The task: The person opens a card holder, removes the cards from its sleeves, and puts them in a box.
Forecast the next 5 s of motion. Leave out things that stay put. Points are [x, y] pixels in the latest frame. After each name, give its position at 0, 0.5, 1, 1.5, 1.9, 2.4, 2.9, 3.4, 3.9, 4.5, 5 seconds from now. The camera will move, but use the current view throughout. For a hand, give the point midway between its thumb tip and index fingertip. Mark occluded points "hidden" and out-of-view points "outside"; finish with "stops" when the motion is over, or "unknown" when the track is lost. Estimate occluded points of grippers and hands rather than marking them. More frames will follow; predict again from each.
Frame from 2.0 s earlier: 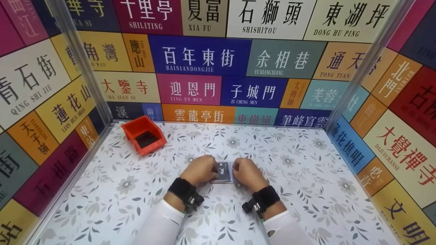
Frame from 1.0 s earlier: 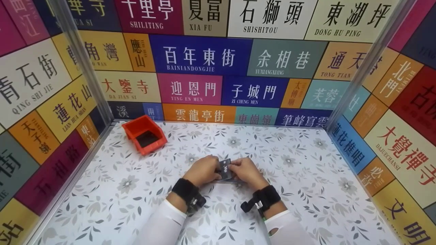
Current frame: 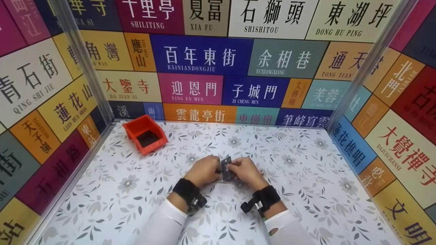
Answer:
black card: [227, 168] [233, 163] [232, 156] [229, 155] [230, 155] [230, 154] [210, 140] [176, 131] [160, 126] [156, 136] [152, 135]
left hand: [224, 173] [223, 173] [224, 161] [228, 147] [230, 150] [229, 150] [213, 137] [186, 130] [159, 126] [155, 134] [157, 136]
right hand: [232, 163] [240, 159] [239, 154] [236, 153] [236, 153] [236, 152] [240, 158] [243, 169] stops

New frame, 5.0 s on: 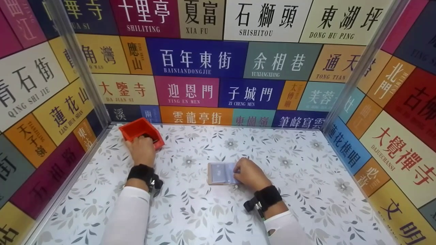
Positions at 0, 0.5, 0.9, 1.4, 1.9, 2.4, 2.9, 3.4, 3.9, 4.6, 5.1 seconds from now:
left hand: [153, 139] [154, 141] [158, 140] [186, 139] [216, 164] [219, 170] [219, 171] [219, 172] [218, 173] [218, 175] [216, 176]
right hand: [239, 171] [239, 171] [239, 171] [239, 171] [240, 171] [238, 170] [238, 171] [235, 165] [227, 170] [240, 162] [241, 164]

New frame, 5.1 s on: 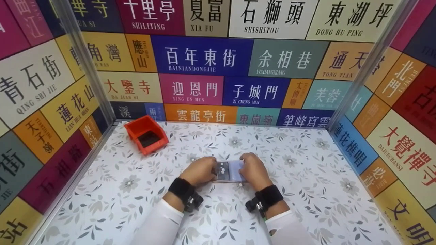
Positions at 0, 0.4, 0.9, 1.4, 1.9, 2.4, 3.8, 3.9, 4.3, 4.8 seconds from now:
black card: [223, 170] [223, 170] [226, 170] [226, 170] [226, 168] [226, 168] [235, 154] [234, 154] [228, 156] [229, 156]
left hand: [220, 174] [221, 172] [223, 173] [224, 172] [224, 173] [223, 173] [226, 162] [225, 156] [227, 146] [230, 151]
right hand: [245, 162] [243, 165] [243, 164] [237, 160] [234, 159] [232, 163] [243, 152] [241, 152] [236, 153] [235, 154]

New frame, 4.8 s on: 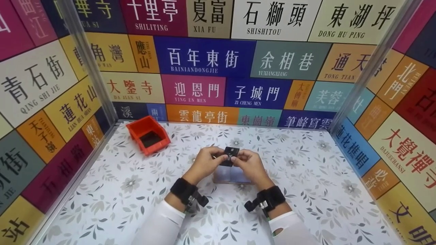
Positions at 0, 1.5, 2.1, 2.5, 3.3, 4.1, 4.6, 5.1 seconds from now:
black card: [230, 157] [185, 137] [158, 135] [158, 135] [152, 135] [151, 139] stops
left hand: [231, 152] [193, 136] [157, 131] [159, 135] [163, 142] [189, 130] [223, 150] [225, 170]
right hand: [237, 155] [243, 171] stops

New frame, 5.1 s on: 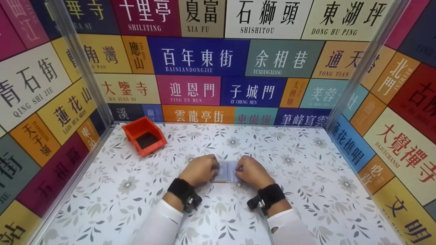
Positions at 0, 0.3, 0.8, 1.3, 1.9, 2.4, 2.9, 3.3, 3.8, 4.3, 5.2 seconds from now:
right hand: [241, 170] [240, 169] [240, 170] [239, 166] [234, 168] [245, 161] [240, 164] [239, 164] [235, 162] stops

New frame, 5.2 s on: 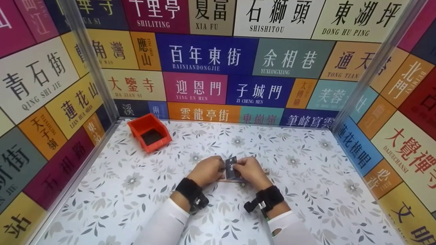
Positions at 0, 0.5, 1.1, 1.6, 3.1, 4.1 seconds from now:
black card: [231, 167] [240, 162] [234, 154] [232, 154] [191, 131] [159, 135]
left hand: [227, 171] [227, 172] [230, 150] [232, 149] [194, 131] [159, 135]
right hand: [238, 162] [248, 157] [242, 153] [239, 153] [246, 169] [246, 169]

